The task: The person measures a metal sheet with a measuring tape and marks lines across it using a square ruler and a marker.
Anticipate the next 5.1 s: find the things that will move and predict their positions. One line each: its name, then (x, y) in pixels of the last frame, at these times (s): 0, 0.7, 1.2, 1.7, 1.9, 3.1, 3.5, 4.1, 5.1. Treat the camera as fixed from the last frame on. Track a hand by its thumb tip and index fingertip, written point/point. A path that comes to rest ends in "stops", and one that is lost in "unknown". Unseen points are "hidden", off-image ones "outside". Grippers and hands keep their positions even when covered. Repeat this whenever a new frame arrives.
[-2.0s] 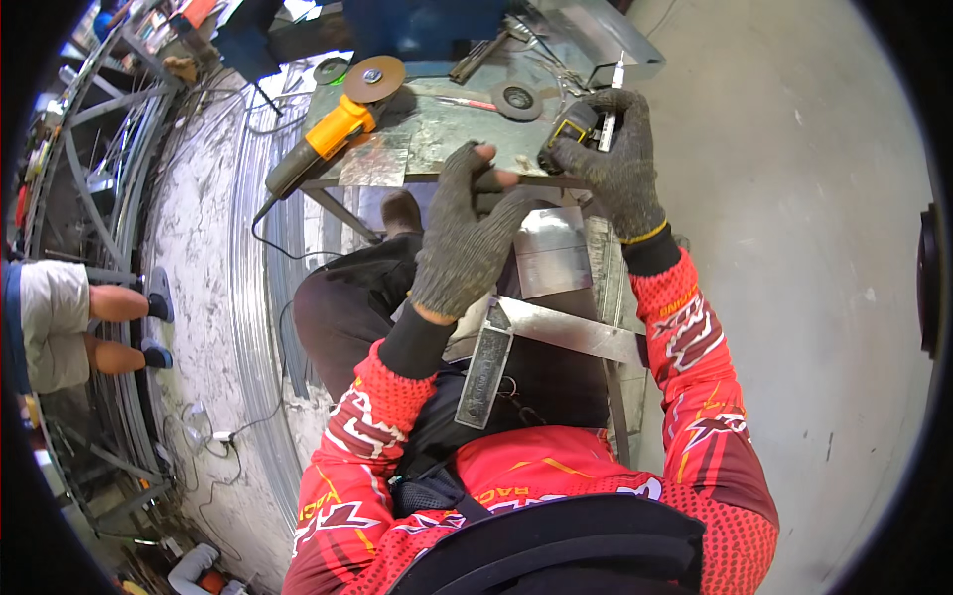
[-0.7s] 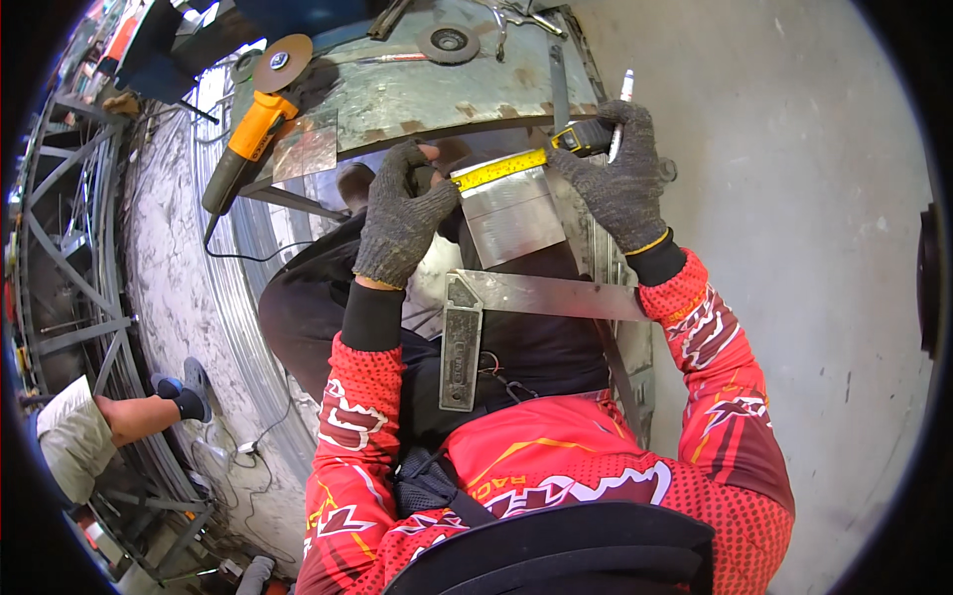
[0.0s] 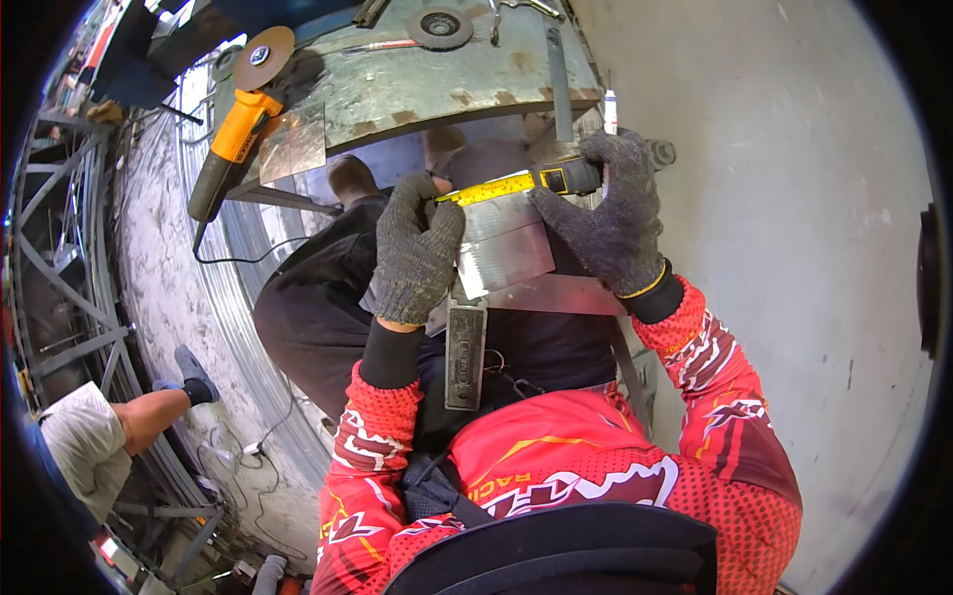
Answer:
black and yellow tape measure: (567, 177) (560, 158) (563, 157) (558, 157) (555, 160) (546, 169) stops
white marker: (609, 126) (609, 128) (609, 130) (590, 184) (582, 210) (567, 222) stops
right hand: (547, 192)/(586, 146) (544, 178)/(569, 126) (557, 178)/(593, 115) (566, 199)/(562, 173) (548, 217)/(553, 194) (542, 209)/(540, 208) (541, 210)/(540, 206) (538, 208)/(539, 204) (537, 215)/(535, 200)

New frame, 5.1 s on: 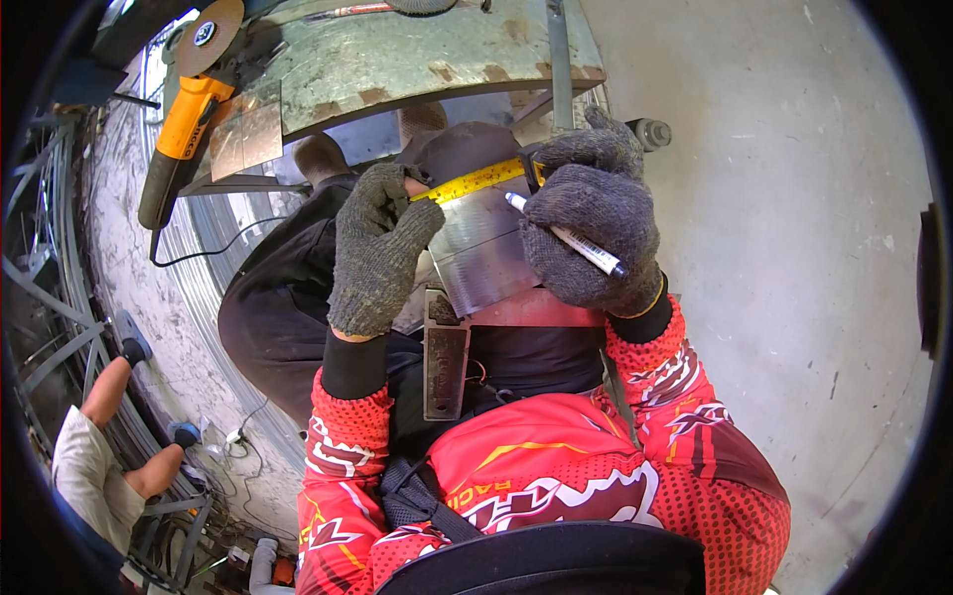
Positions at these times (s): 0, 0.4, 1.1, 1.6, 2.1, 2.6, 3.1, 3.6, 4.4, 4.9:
black and yellow tape measure: (542, 165) (548, 171) (581, 158) (619, 195) (623, 191) (581, 224) (561, 236) (547, 247) (575, 210) (576, 211)
white marker: (566, 235) (578, 177) (623, 178) (662, 217) (667, 213) (630, 241) (609, 263) (594, 275) (610, 230) (608, 227)
square metal sheet with a marked line: (481, 245) (490, 248) (498, 257) (533, 295) (512, 269) (509, 301) (515, 353) (515, 353) (491, 271) (494, 267)
left hand: (434, 214)/(423, 199) (433, 205)/(424, 195) (457, 234)/(424, 171) (480, 284)/(514, 180) (505, 236)/(442, 143) (454, 232)/(410, 149) (494, 213)/(459, 118) (501, 233)/(473, 158) (442, 191)/(428, 155) (446, 216)/(430, 175)
right hand: (530, 224)/(529, 209) (549, 190)/(545, 155) (579, 183)/(586, 147) (613, 217)/(634, 182) (620, 212)/(644, 178) (580, 243)/(598, 214) (569, 261)/(574, 239) (556, 274)/(555, 252) (577, 238)/(588, 204) (578, 238)/(586, 200)

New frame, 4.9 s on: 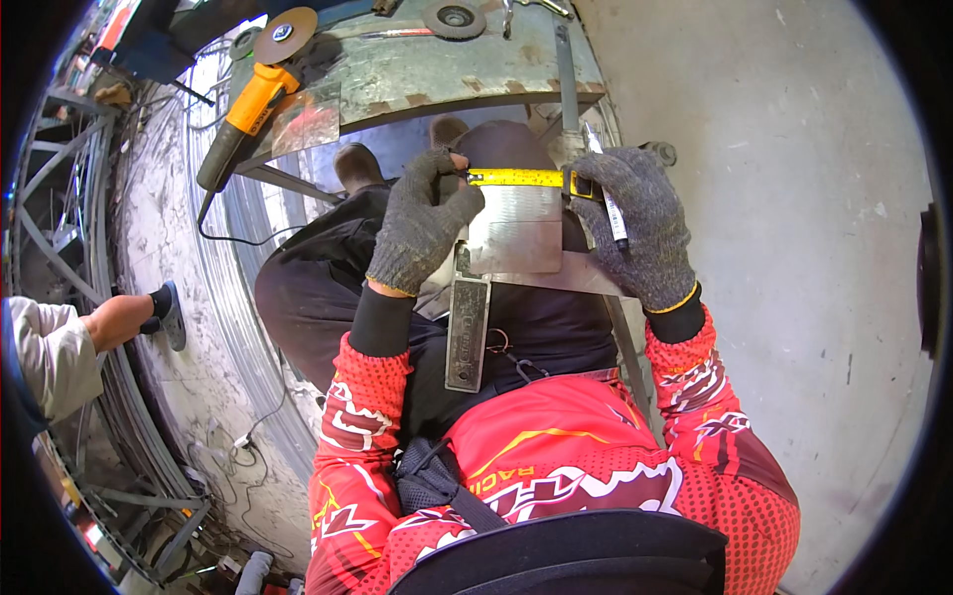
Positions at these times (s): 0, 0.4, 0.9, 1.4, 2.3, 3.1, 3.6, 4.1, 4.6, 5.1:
black and yellow tape measure: (582, 184) (604, 169) (636, 168) (593, 189) (586, 195) (539, 247) (551, 250) (566, 230) (581, 201) (563, 177)
white marker: (608, 190) (639, 186) (674, 181) (623, 195) (626, 201) (583, 262) (597, 263) (611, 245) (611, 211) (594, 190)
square metal sheet with a marked line: (515, 225) (497, 184) (538, 170) (517, 169) (515, 178) (520, 174) (520, 174) (520, 174) (507, 175) (487, 157)
left hand: (475, 196)/(462, 164) (458, 164)/(451, 107) (519, 216)/(537, 135) (480, 192)/(451, 156) (479, 126)/(483, 94) (517, 253)/(486, 186) (510, 249)/(493, 196) (495, 248)/(476, 189) (475, 222)/(464, 177) (465, 203)/(453, 176)
right hand: (585, 204)/(587, 166) (606, 189)/(612, 157) (636, 188)/(650, 156) (595, 202)/(600, 173) (595, 214)/(600, 178) (552, 273)/(548, 247) (564, 272)/(564, 246) (584, 253)/(580, 230) (596, 220)/(589, 195) (578, 194)/(568, 166)

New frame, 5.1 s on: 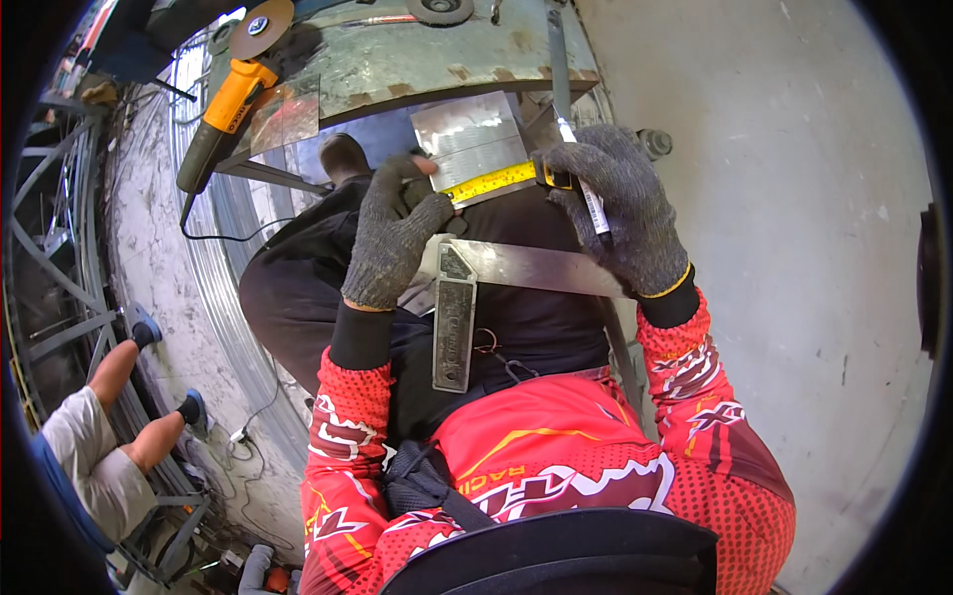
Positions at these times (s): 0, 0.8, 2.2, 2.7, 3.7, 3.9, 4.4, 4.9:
white marker: (587, 186) (599, 224) (589, 250) (591, 248) (572, 253) stops
left hand: (451, 199)/(438, 170) (453, 212)/(446, 195) (443, 223)/(436, 206) (443, 228)/(444, 207) (441, 230)/(434, 198) (438, 230)/(432, 197) (438, 230)/(430, 196) (438, 229)/(433, 206)
right hand: (570, 190)/(559, 160) (560, 219)/(559, 198) (551, 227)/(560, 233) (552, 224)/(562, 228) (541, 233)/(551, 240) stops

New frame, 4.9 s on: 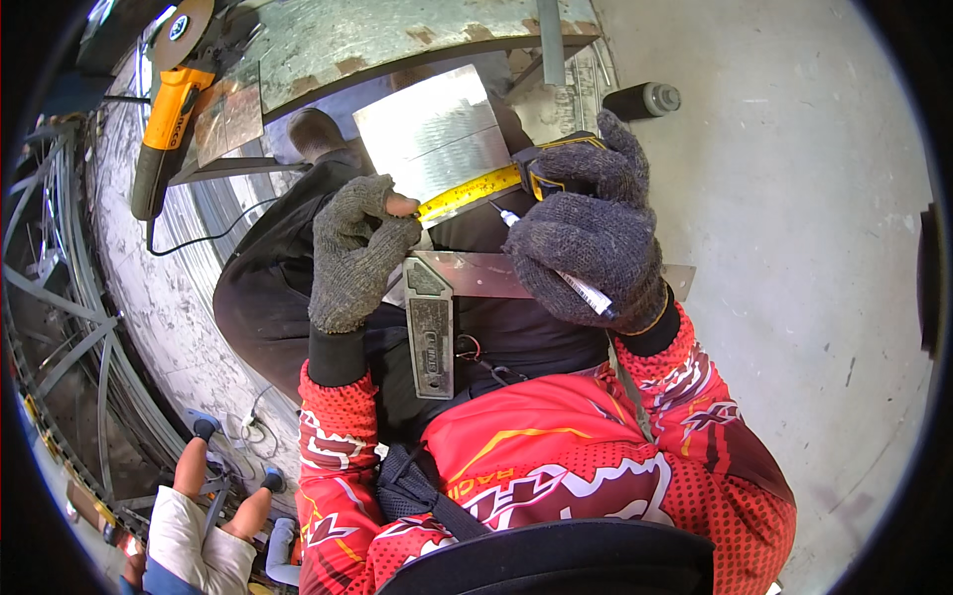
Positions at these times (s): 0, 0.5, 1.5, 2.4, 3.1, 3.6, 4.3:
black and yellow tape measure: (545, 170) (545, 170) (546, 167) (541, 158) (586, 162) (481, 2) outside
white marker: (563, 269) (563, 269) (562, 267) (595, 226) (640, 212) outside (602, 260)
square metal sheet with a marked line: (433, 144) (434, 144) (434, 143) (436, 140) (440, 147) (453, 138) (455, 132)
left hand: (408, 226)/(400, 202) (409, 227)/(397, 187) (410, 226)/(397, 186) (412, 221)/(404, 197) (422, 204)/(432, 197) (444, 194)/(403, 153) (462, 177)/(390, 110)
right hand: (523, 240)/(534, 252) (524, 244)/(531, 252) (524, 243)/(534, 251) (538, 222)/(534, 199) (586, 172)/(580, 145) outside (575, 252)/(590, 237)

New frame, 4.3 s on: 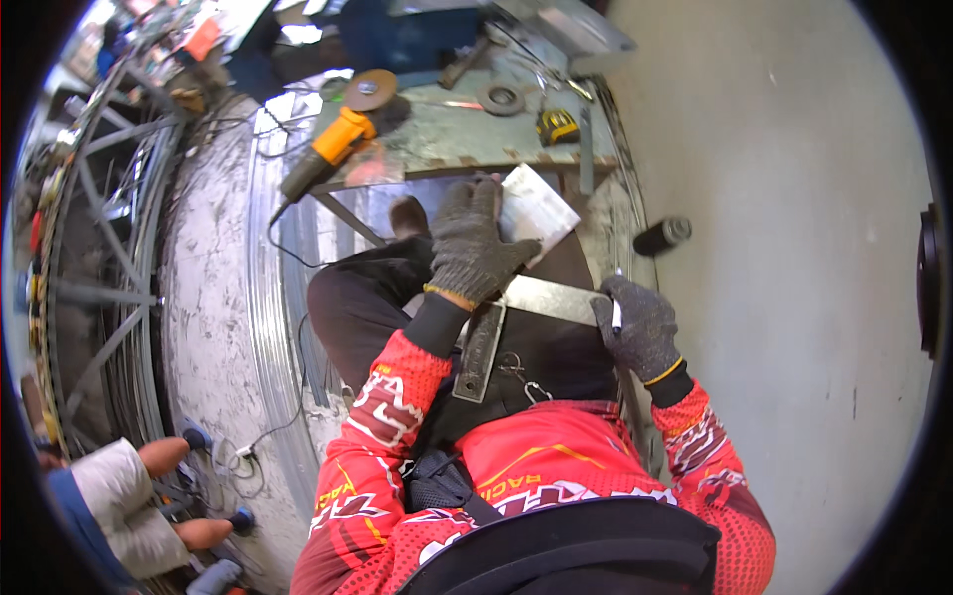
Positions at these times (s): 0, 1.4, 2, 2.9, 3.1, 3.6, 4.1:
white marker: (616, 308) (593, 224) stops
square metal sheet with a marked line: (532, 213) (536, 238) stops
metal square ruler: (514, 295) (504, 255) (504, 251) (504, 258) stops
left hand: (531, 242)/(495, 191) (493, 245)/(498, 241) stops
right hand: (598, 300)/(609, 292) (580, 280)/(574, 208) (584, 278)/(576, 211) (587, 272)/(588, 216) stops

